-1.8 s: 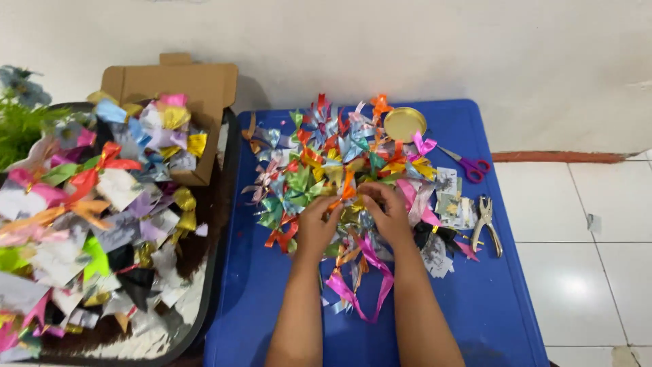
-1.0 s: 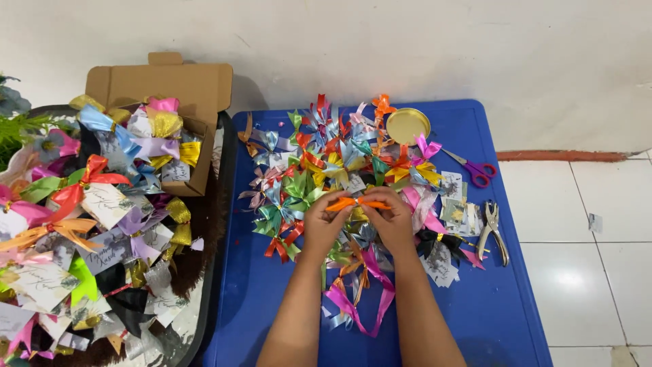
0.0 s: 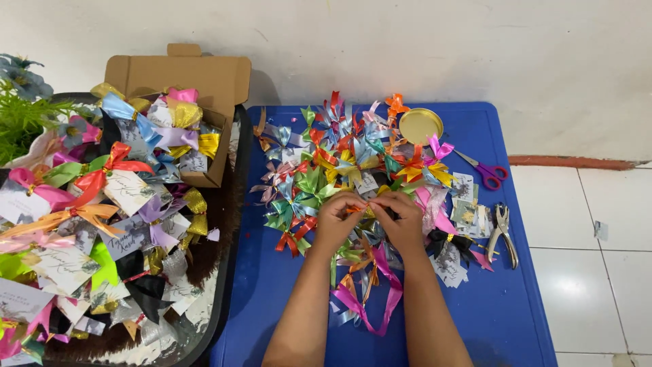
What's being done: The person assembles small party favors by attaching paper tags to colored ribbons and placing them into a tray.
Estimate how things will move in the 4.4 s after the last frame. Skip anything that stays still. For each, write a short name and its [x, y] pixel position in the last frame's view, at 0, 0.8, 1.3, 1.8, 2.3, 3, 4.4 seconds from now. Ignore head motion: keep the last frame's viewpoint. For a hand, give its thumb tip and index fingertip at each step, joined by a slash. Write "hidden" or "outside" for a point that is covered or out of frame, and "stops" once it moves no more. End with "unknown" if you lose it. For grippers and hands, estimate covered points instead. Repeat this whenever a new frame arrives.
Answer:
orange ribbon bow: [358, 209] [358, 208] [362, 207] [366, 211] [381, 229] [369, 204] [360, 200]
left hand: [365, 210]/[365, 206] [368, 209]/[364, 203] [362, 208]/[360, 211] [360, 210]/[361, 218] [361, 215]/[359, 220] [363, 208]/[363, 208] [354, 203]/[354, 198]

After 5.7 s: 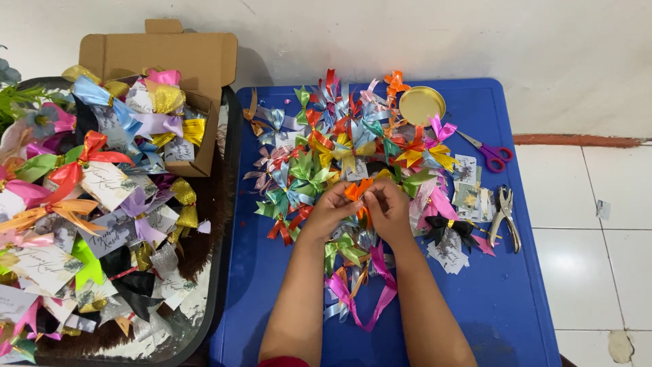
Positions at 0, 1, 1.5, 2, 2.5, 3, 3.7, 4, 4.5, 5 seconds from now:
small white printed paper tag: hidden hidden hidden hidden [465, 197] [471, 190] [467, 177] [468, 174] [481, 164] [471, 167]
left hand: [361, 206]/[358, 192] [361, 200]/[358, 196] [361, 198]/[358, 196] [360, 195]/[358, 196] [358, 189]/[353, 193] stops
right hand: [367, 192]/[366, 197] [369, 190]/[370, 194] [372, 187]/[373, 192] [369, 187]/[370, 189] [454, 193]/[465, 186] [456, 189]/[475, 183] [456, 180]/[477, 175] [467, 176]/[472, 175] [491, 180]/[491, 176] [478, 181]/[483, 178]

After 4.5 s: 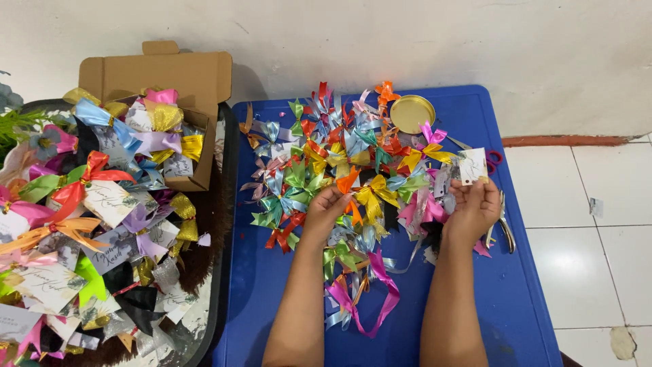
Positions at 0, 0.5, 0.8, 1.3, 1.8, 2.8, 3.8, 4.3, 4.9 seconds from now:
small white printed paper tag: [473, 166] [463, 169] [463, 172] [381, 189] [363, 201] [351, 196] [351, 208] [359, 206] [352, 215]
left hand: [350, 195]/[348, 198] [350, 196]/[349, 196] [348, 197]/[348, 194] [350, 195]/[349, 198] [358, 205]/[350, 195] [347, 200]/[341, 190] [341, 191]/[338, 187] [352, 199]/[350, 195] [353, 197]/[353, 201]
right hand: [484, 181]/[483, 177] [471, 183]/[476, 179] [476, 181]/[493, 183] [389, 188]/[404, 178] [364, 194]/[369, 185] [356, 198]/[359, 192] [356, 204]/[356, 197] [368, 195]/[371, 190] [360, 205]/[363, 200]

